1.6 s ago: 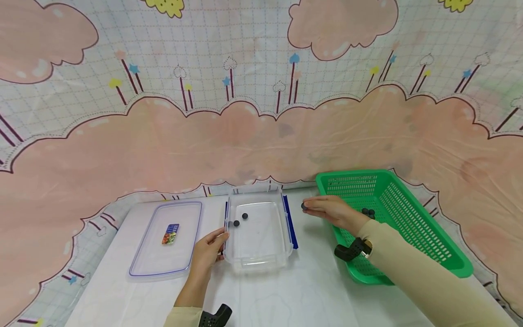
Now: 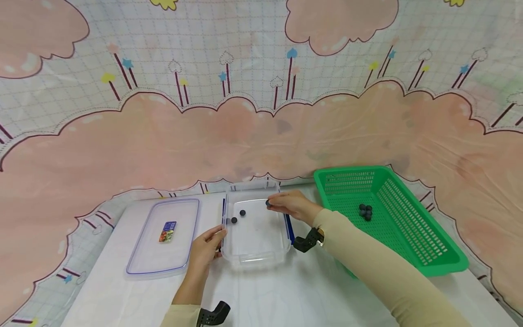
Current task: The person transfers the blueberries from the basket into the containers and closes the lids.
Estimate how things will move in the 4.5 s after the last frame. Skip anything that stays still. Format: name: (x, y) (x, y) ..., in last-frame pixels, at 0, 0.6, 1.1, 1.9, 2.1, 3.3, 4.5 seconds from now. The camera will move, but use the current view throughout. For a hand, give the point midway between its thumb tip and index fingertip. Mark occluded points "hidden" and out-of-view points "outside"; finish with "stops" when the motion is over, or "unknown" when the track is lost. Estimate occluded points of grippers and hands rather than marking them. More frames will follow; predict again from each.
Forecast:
blueberry: (268, 203) (256, 203) (253, 206) (251, 212) (250, 212) (242, 222) (242, 222)
right hand: (262, 201) (251, 201) (246, 203) (245, 210) (246, 210) (245, 209) (321, 172)

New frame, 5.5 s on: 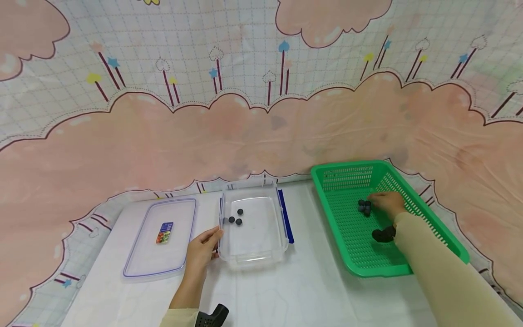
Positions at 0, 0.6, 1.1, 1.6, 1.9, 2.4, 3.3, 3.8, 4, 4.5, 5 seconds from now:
blueberry: (368, 203) (368, 203) (368, 203) (368, 201) (369, 196) (360, 191) (335, 185) (326, 183) (323, 184) (316, 183) (308, 184)
right hand: (363, 196) (361, 201) (362, 202) (362, 198) (363, 193) (355, 187) (329, 182) (322, 181) (318, 182) (312, 181) (303, 182)

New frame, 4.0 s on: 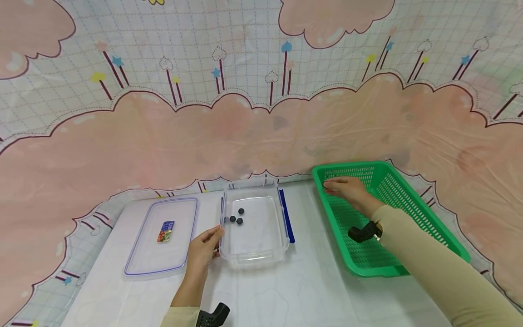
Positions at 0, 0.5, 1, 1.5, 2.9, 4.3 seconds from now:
blueberry: (324, 184) (317, 183) (309, 185) (297, 188) (270, 199) (250, 209)
right hand: (319, 182) (313, 181) (304, 182) (292, 187) (265, 198) (244, 209)

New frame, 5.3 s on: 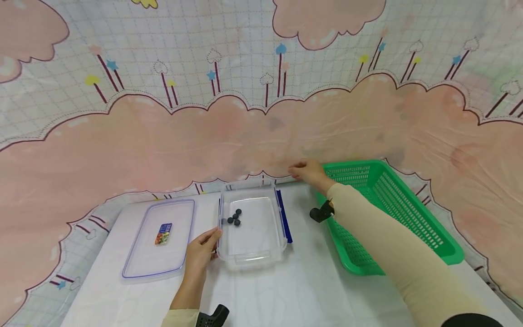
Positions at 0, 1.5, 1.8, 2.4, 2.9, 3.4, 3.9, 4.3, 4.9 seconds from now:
blueberry: (357, 202) (357, 202) (358, 200) (357, 199) (358, 195) (358, 194) (350, 193) (343, 190) (336, 191)
right hand: (284, 169) (350, 198) (350, 199) (350, 200) (351, 196) (351, 192) (345, 188) (339, 186) (333, 188)

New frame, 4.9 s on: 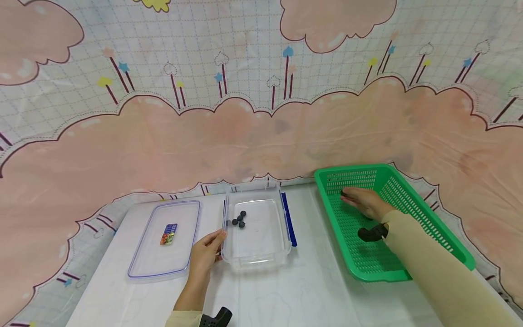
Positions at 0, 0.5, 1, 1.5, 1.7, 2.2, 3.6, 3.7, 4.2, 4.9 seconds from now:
blueberry: (342, 193) (338, 194) (334, 194) (328, 193) (323, 192) (315, 189) (281, 205) (278, 203) (266, 203) (253, 205)
right hand: (339, 190) (332, 191) (330, 191) (325, 190) (320, 189) (311, 188) (277, 203) (274, 203) (263, 202) (248, 204)

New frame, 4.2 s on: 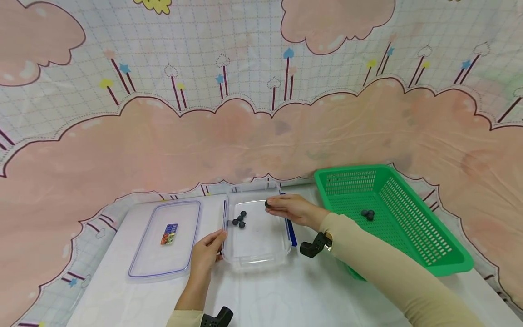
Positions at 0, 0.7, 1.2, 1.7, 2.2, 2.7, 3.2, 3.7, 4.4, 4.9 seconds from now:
blueberry: (267, 203) (254, 205) (249, 206) (247, 210) (249, 212) (249, 218) stops
right hand: (263, 202) (249, 204) (243, 204) (241, 208) (244, 209) (250, 194) (310, 177) (357, 180) (369, 203) (368, 210)

